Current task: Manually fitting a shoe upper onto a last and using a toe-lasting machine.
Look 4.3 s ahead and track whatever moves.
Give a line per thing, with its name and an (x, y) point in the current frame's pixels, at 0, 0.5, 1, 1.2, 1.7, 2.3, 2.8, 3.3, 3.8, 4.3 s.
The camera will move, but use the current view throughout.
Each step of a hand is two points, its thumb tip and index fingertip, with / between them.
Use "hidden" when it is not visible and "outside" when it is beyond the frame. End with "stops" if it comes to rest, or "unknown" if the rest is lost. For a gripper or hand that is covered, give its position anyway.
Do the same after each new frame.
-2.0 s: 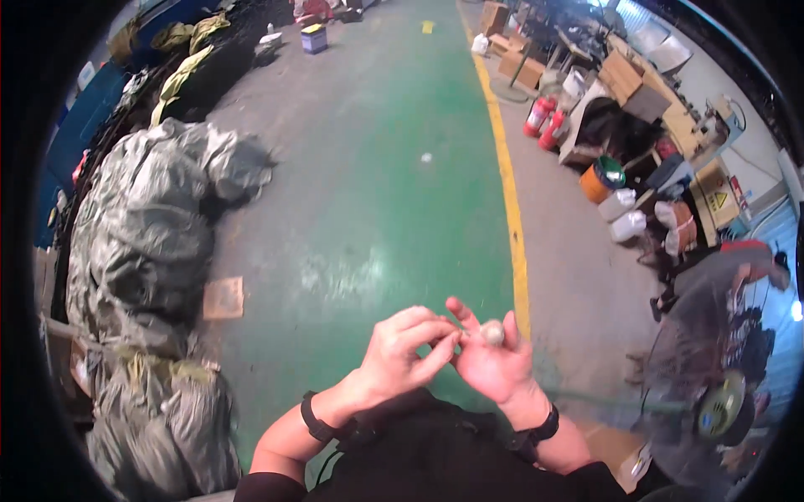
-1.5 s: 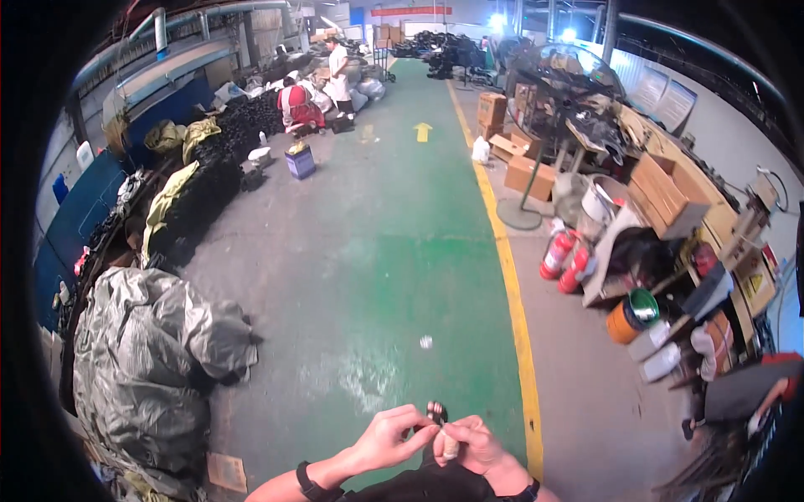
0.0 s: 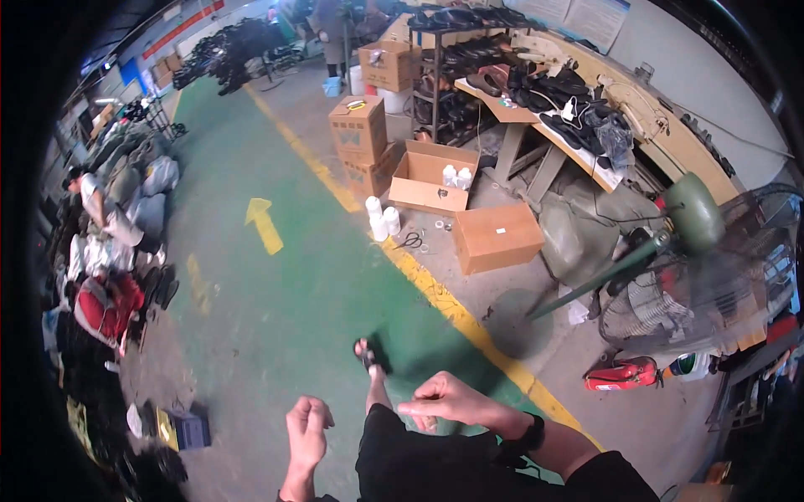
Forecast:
small green wrapped packet: hidden hidden (504, 105) (508, 110) (415, 95) (283, 97) (260, 69) (259, 56) (267, 46) (284, 27)
small blue and white packet: hidden hidden (510, 108) (497, 107) (462, 109) (288, 94) (268, 64) hidden hidden hidden
left hand: (316, 400)/(326, 412) (358, 185)/(355, 190) (337, 167)/(334, 175) (346, 155)/(342, 163) (346, 140)/(345, 145) (279, 104)/(282, 106) (258, 77)/(258, 76) (258, 64)/(259, 65) (267, 51)/(267, 52) (284, 31)/(285, 30)
right hand: (402, 407)/(426, 426) (425, 188)/(423, 204) (491, 123)/(497, 122) (508, 117)/(515, 108) (467, 105)/(470, 110) (293, 98)/(287, 105) (265, 72)/(262, 76) (265, 57)/(262, 59) (270, 47)/(269, 47) (288, 29)/(291, 28)

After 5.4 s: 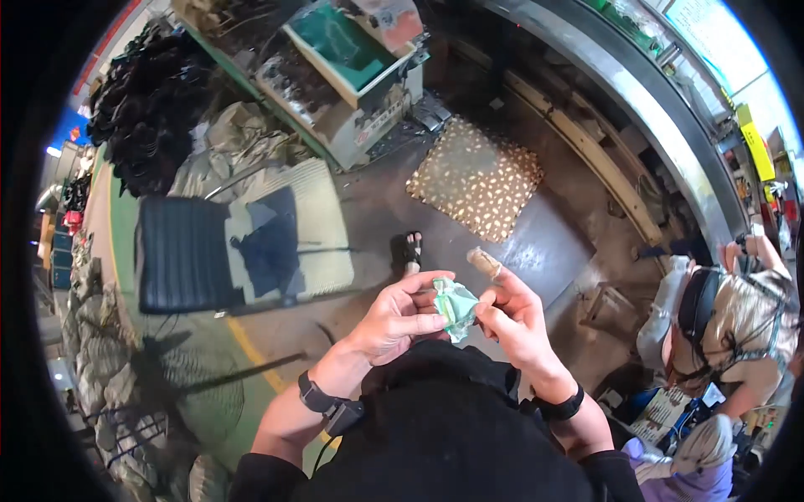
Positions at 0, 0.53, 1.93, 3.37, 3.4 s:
small green wrapped packet: (455, 307) (493, 62) hidden hidden hidden
left hand: (444, 321)/(453, 277) (482, 60)/(489, 53) outside outside outside
right hand: (475, 308)/(475, 261) (511, 64)/(520, 49) outside outside outside

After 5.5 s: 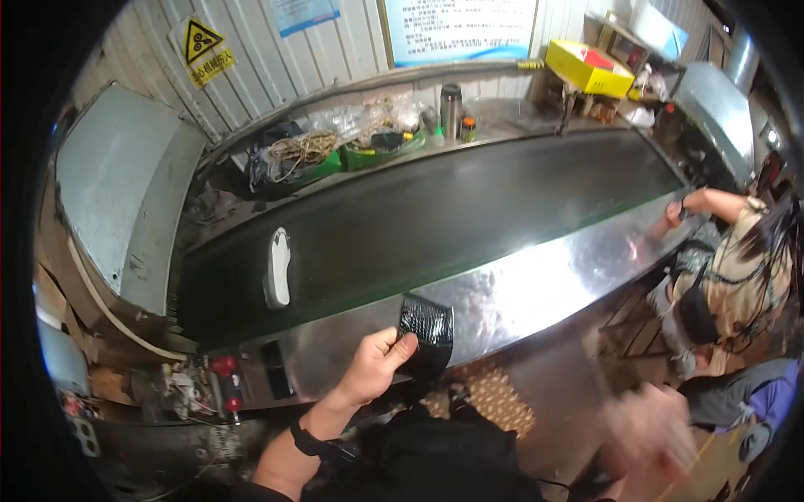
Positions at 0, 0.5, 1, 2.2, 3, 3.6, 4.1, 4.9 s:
black leather shoe upper: (426, 334) (456, 339) (472, 350) (445, 378) (450, 383) (439, 346) (438, 366) (446, 317)
left hand: (413, 336)/(416, 354) (477, 374)/(468, 357) (445, 345)/(442, 328) (418, 336)/(407, 331) (422, 340)/(415, 355) (393, 294)/(397, 298) (423, 322)/(424, 312) (416, 278)/(416, 287)
right hand: (627, 462)/(595, 464) (501, 361)/(494, 348) (539, 372)/(509, 368) (460, 335)/(468, 293) (461, 340)/(470, 292) (505, 369)/(488, 353) (449, 354)/(471, 300) (514, 352)/(499, 333)

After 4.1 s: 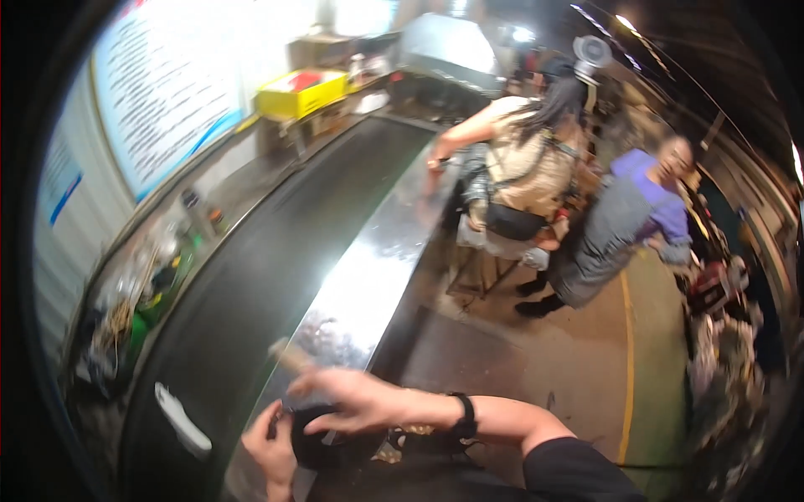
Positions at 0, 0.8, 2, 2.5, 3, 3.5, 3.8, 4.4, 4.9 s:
black leather shoe upper: (329, 435) (310, 389) (314, 434) (303, 427) (312, 429) outside outside hidden hidden
pale green shoe last with white insole: (182, 419) (182, 419) hidden (325, 440) (332, 438) outside outside hidden hidden
left hand: (284, 414)/(279, 405) (258, 380)/(265, 386) (249, 412)/(286, 406) (256, 412)/(262, 420) (278, 411)/(273, 425) outside unknown
right hand: (319, 425)/(294, 375) (372, 381)/(353, 375) (388, 445)/(354, 414) (361, 454)/(337, 404) (372, 443)/(343, 412) outside outside unknown

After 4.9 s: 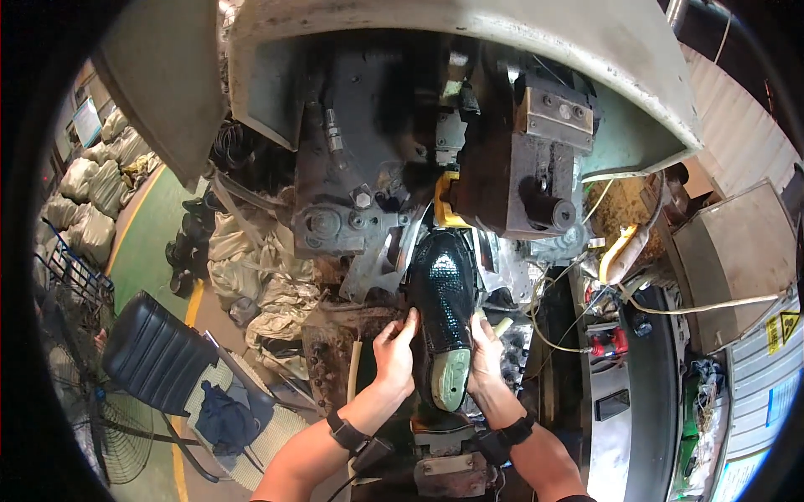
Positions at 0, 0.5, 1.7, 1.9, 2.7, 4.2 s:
pale green shoe last with white insole: (450, 374) (445, 380) (450, 366) (447, 366) (451, 371) (441, 354)
left hand: (412, 311)/(416, 327) (406, 315)/(414, 326) (412, 308)/(444, 307) (406, 316)/(439, 311) (411, 315)/(442, 311) (460, 368)/(409, 321)
right hand: (474, 315)/(468, 313) (473, 318)/(466, 308) (484, 318)/(448, 318) (479, 320)/(439, 322) (479, 334)/(444, 332) (489, 383)/(491, 374)

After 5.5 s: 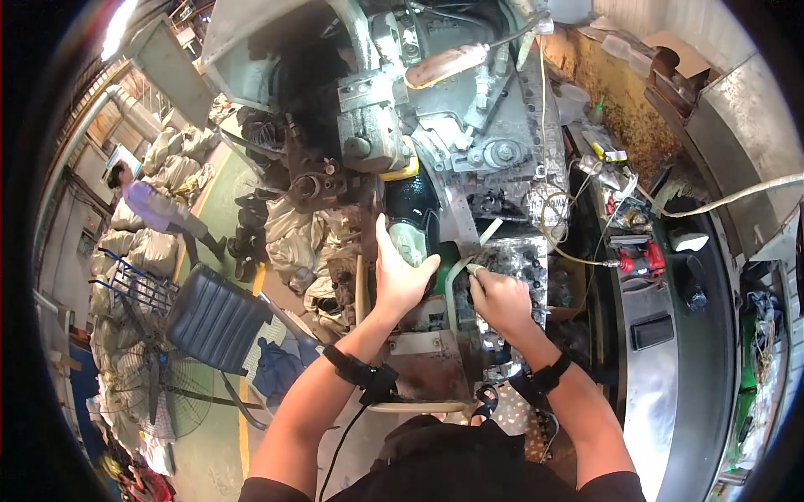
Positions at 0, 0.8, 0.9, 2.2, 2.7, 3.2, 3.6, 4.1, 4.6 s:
black leather shoe upper: (413, 203) (407, 211) (404, 210) (350, 219) (328, 261) (484, 435) outside outside hidden
pale green shoe last with white insole: (408, 243) (406, 247) (404, 246) (351, 258) (348, 256) (476, 466) outside outside hidden
left hand: (433, 259)/(380, 217) (430, 260)/(376, 217) (429, 260)/(375, 217) (332, 327)/(340, 327) (357, 255)/(368, 239) (509, 444)/(539, 363) (631, 476)/(655, 442) (609, 426)/(608, 420) (683, 348)/(697, 324)
right hand: (475, 280)/(477, 276) (474, 281)/(477, 281) (473, 282)/(476, 282) (411, 284)/(438, 211) (439, 295)/(475, 250) (557, 444)/(523, 424) (597, 484)/(580, 466) outside (629, 464)/(638, 456)

